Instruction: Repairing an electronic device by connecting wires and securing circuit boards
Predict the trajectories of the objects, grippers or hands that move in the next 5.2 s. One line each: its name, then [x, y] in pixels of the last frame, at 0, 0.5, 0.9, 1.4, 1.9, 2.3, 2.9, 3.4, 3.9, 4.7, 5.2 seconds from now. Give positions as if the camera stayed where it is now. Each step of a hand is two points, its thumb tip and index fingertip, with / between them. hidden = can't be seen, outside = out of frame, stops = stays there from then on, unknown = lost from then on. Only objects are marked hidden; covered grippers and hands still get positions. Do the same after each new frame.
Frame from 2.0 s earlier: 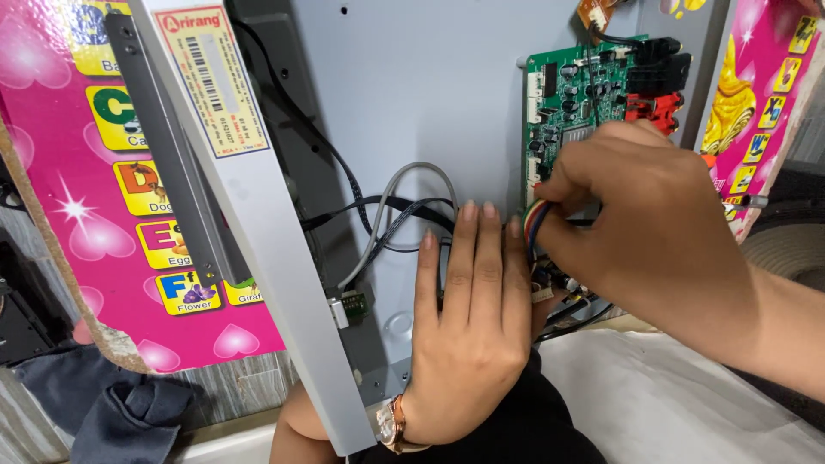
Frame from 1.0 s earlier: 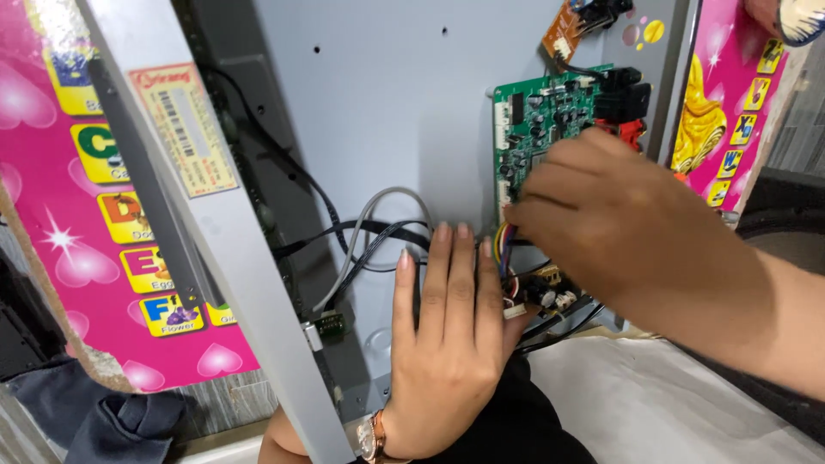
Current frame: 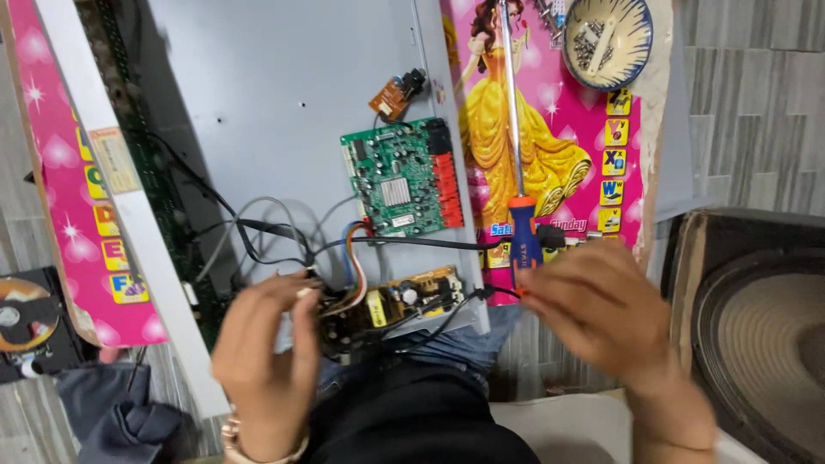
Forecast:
multicolored wire harness: [356, 273] [356, 273] [356, 273] [356, 273] [356, 273] [356, 273] [311, 298] [320, 303] [334, 259] [315, 293] [315, 293]
thin gray cable with white connector: [307, 294] [312, 278] [316, 264] [322, 245] [322, 222] [311, 219] [286, 242] [288, 246] [300, 236] [320, 220] [359, 210]
left hand: [312, 294]/[307, 292] [297, 365]/[289, 328] [341, 334]/[370, 293] [330, 268]/[320, 251] [328, 240]/[316, 207] [307, 249]/[306, 212] [274, 284]/[295, 251] [284, 265]/[283, 237] [306, 294]/[303, 266] [309, 241]/[308, 223] [348, 233]/[331, 220]
right hand: [523, 298]/[525, 277] [529, 362]/[536, 337] [534, 364]/[534, 344] [459, 323]/[455, 292] [379, 305]/[370, 275] [367, 239]/[339, 202] [365, 257]/[341, 241] [374, 266]/[347, 254] [361, 266]/[341, 246] [355, 251]/[340, 227] [416, 337]/[384, 314]

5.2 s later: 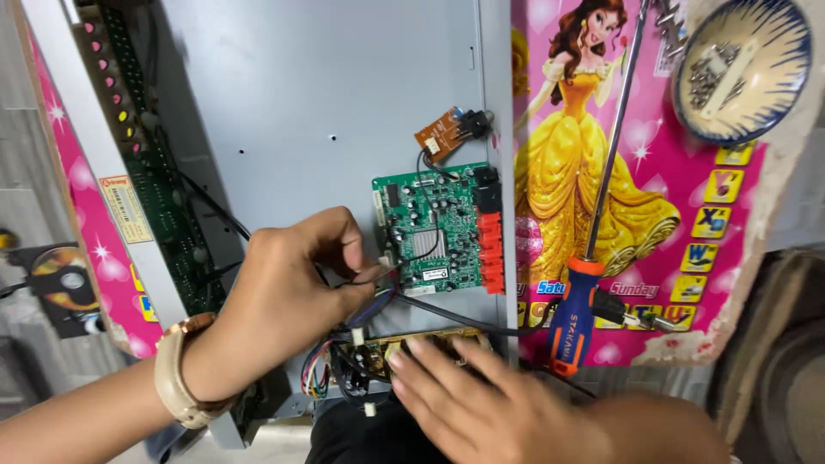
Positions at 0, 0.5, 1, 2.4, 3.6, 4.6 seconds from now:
thin gray cable with white connector: [383, 266] [377, 262] [374, 268] [369, 232] [374, 232] [377, 256]
left hand: [370, 285]/[352, 274] [369, 280]/[350, 278] [364, 284]/[351, 279] [361, 241]/[359, 231] [367, 238]/[362, 229] [375, 275]/[374, 253]
right hand: [432, 405]/[400, 376] [610, 368]/[604, 347] [634, 329]/[629, 327] [653, 308]/[647, 305] [656, 311]/[653, 311] [665, 311]/[665, 304]

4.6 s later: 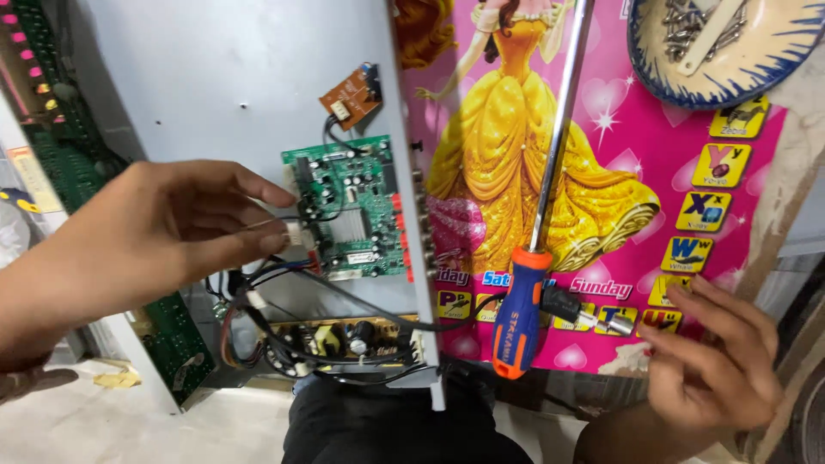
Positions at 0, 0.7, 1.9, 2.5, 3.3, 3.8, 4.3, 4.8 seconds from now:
thin gray cable with white connector: [286, 228] [270, 230] [269, 222] [276, 164] [290, 174] [288, 179] [286, 185] [189, 237]
left hand: [274, 249]/[288, 224] [262, 256]/[283, 237] [238, 255]/[253, 233] [261, 196]/[287, 143] [282, 192]/[285, 164] [258, 208]/[276, 198] [284, 215]/[291, 167] [219, 309]/[201, 185]
right hand: [651, 339]/[651, 331] [520, 398]/[520, 404] [494, 242]/[475, 230] [484, 245]/[466, 225] [484, 256]/[474, 228] [477, 236]/[467, 226] [477, 265]/[460, 241] [255, 263]/[192, 229]

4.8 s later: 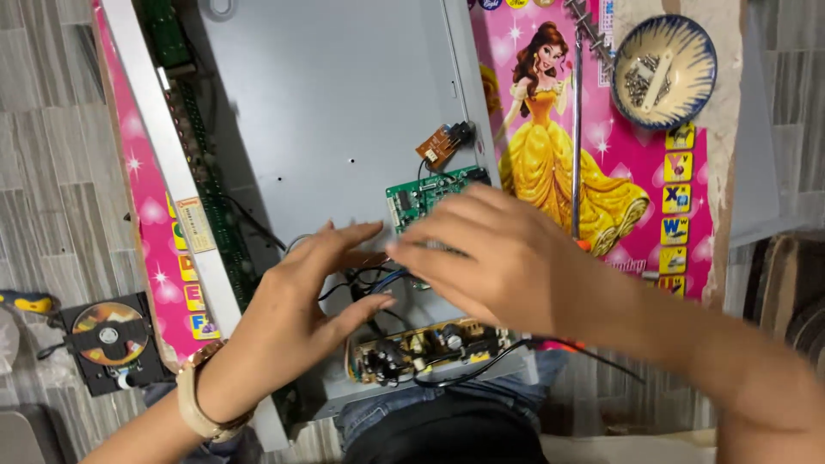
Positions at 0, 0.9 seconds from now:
thin gray cable with white connector: [387, 255] [390, 235]
left hand: [389, 310]/[381, 225] [332, 379]/[317, 279]
right hand: [425, 267]/[395, 248] [409, 230]/[400, 222]

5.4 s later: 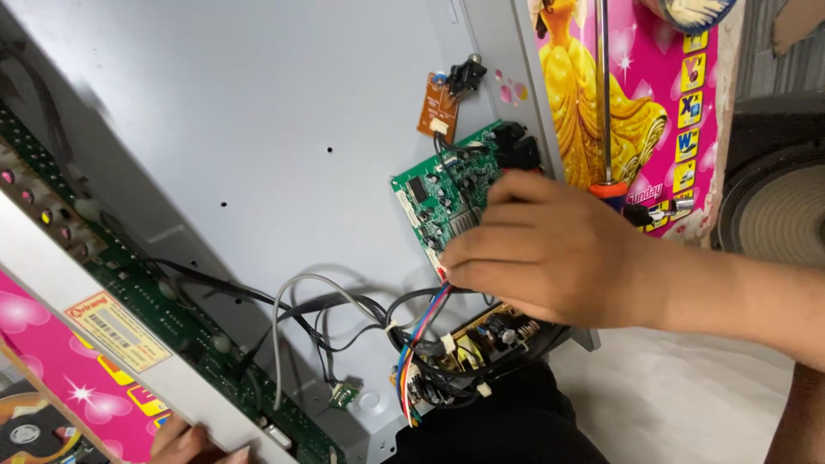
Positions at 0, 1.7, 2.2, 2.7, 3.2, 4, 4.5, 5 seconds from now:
thin gray cable with white connector: [445, 273] [423, 249] [416, 241] [417, 270] [411, 271] [435, 308] [429, 305] [425, 305]
right hand: [466, 271]/[449, 269] [435, 235]/[428, 229] [441, 227]/[419, 215] [427, 257]/[426, 241] [437, 264]/[415, 260] [450, 291]/[437, 288] [449, 288]/[434, 291] [442, 291]/[428, 290]

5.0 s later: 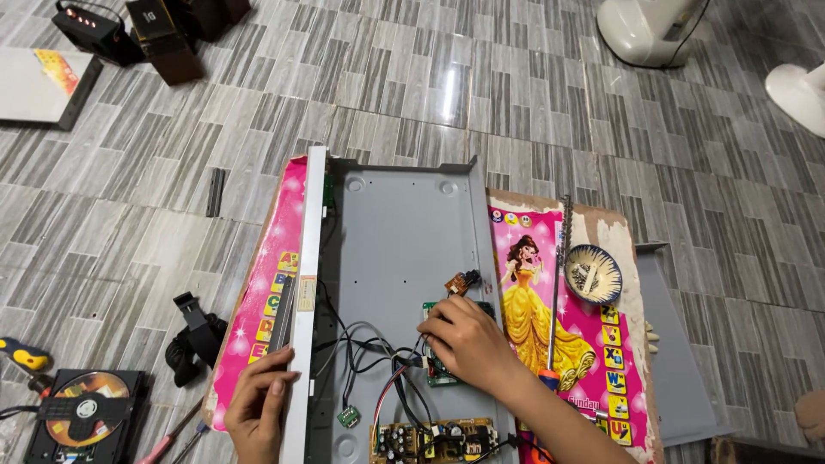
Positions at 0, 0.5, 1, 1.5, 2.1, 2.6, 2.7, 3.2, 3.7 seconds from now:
left hand: [282, 381]/[295, 381] [281, 382]/[294, 382] [280, 385]/[292, 384] [279, 385]/[290, 385] [281, 380]/[294, 378] [379, 345]/[391, 315] [402, 347]/[420, 318] [417, 330]/[423, 310] [410, 326]/[420, 311]

